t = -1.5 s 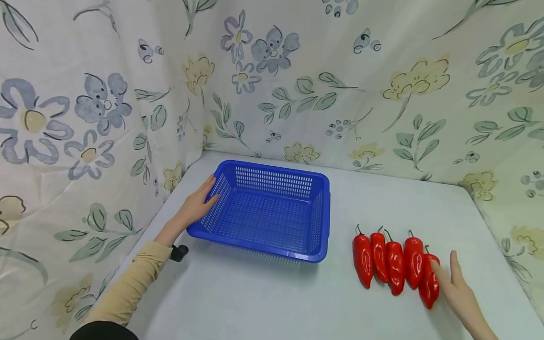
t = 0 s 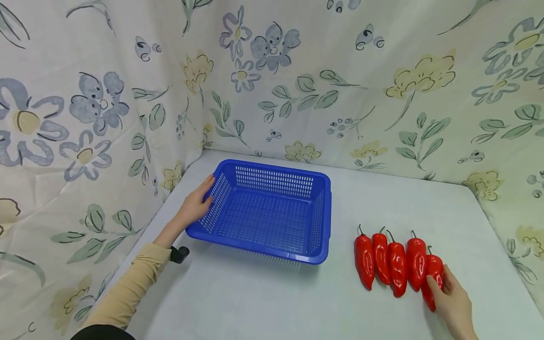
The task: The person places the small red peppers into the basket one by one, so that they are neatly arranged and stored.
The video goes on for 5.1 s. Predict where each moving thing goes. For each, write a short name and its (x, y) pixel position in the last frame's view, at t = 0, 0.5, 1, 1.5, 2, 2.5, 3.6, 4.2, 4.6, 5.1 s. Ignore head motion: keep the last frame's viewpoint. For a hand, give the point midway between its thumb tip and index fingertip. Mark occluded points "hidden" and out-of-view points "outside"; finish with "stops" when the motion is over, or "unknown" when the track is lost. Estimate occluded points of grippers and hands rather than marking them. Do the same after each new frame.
small red pepper: (432, 280) (434, 280) (436, 280) (441, 272) (425, 259) (396, 242) (324, 214) (279, 213) (258, 214) (242, 216)

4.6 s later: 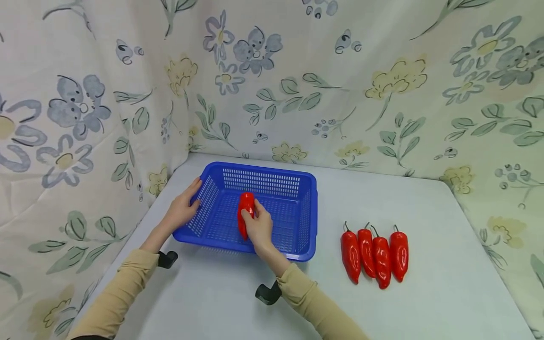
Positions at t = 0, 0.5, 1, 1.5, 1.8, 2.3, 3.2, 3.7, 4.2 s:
small red pepper: (246, 214) (229, 217) (226, 215) (217, 222) stops
right hand: (249, 205) (233, 209) (227, 208) (224, 209) (225, 209) (233, 202) (262, 203) (276, 208) (293, 208)

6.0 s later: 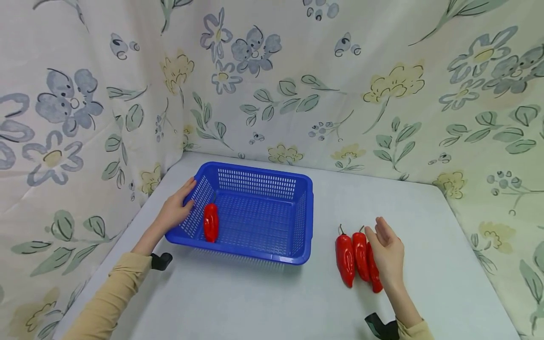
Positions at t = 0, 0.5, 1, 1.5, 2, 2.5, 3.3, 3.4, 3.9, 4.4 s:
small red pepper: (393, 259) (393, 259) (393, 259) (393, 259) (393, 259) (397, 258) (401, 251) (402, 250) (402, 246) (391, 240)
right hand: (376, 223) (394, 231) (408, 243) (402, 249) (402, 250) (406, 250) (412, 242) (412, 241) (412, 237) (402, 230)

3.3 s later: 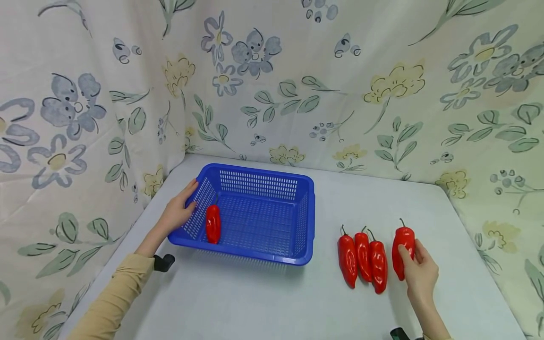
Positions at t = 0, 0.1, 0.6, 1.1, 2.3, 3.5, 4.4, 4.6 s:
small red pepper: (403, 251) (404, 250) (403, 246) (393, 239) (360, 227) (303, 218) (259, 218) (252, 219)
right hand: (414, 242) (415, 241) (415, 237) (404, 230) (368, 218) (307, 209) (261, 208) (254, 209)

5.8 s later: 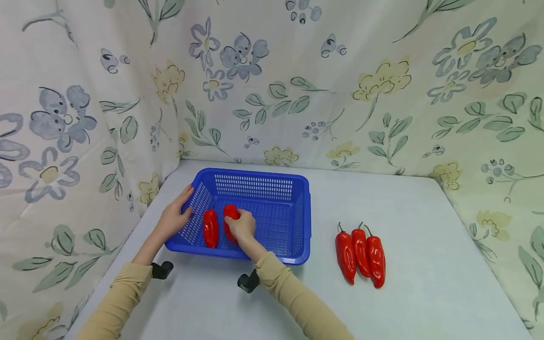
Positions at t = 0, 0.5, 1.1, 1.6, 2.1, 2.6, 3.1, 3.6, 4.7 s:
right hand: (229, 215) (227, 218) (227, 217) (226, 211) (230, 208) (247, 206) (268, 203) (284, 203) (329, 205)

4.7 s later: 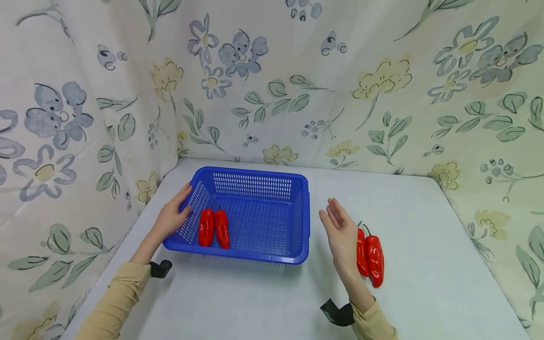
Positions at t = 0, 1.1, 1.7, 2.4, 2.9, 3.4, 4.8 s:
small red pepper: (374, 260) (374, 260) (374, 260) (374, 260) (374, 260) (373, 260) (380, 239)
right hand: (328, 205) (375, 219) (393, 230) (385, 243) (381, 249) (380, 249) (389, 226)

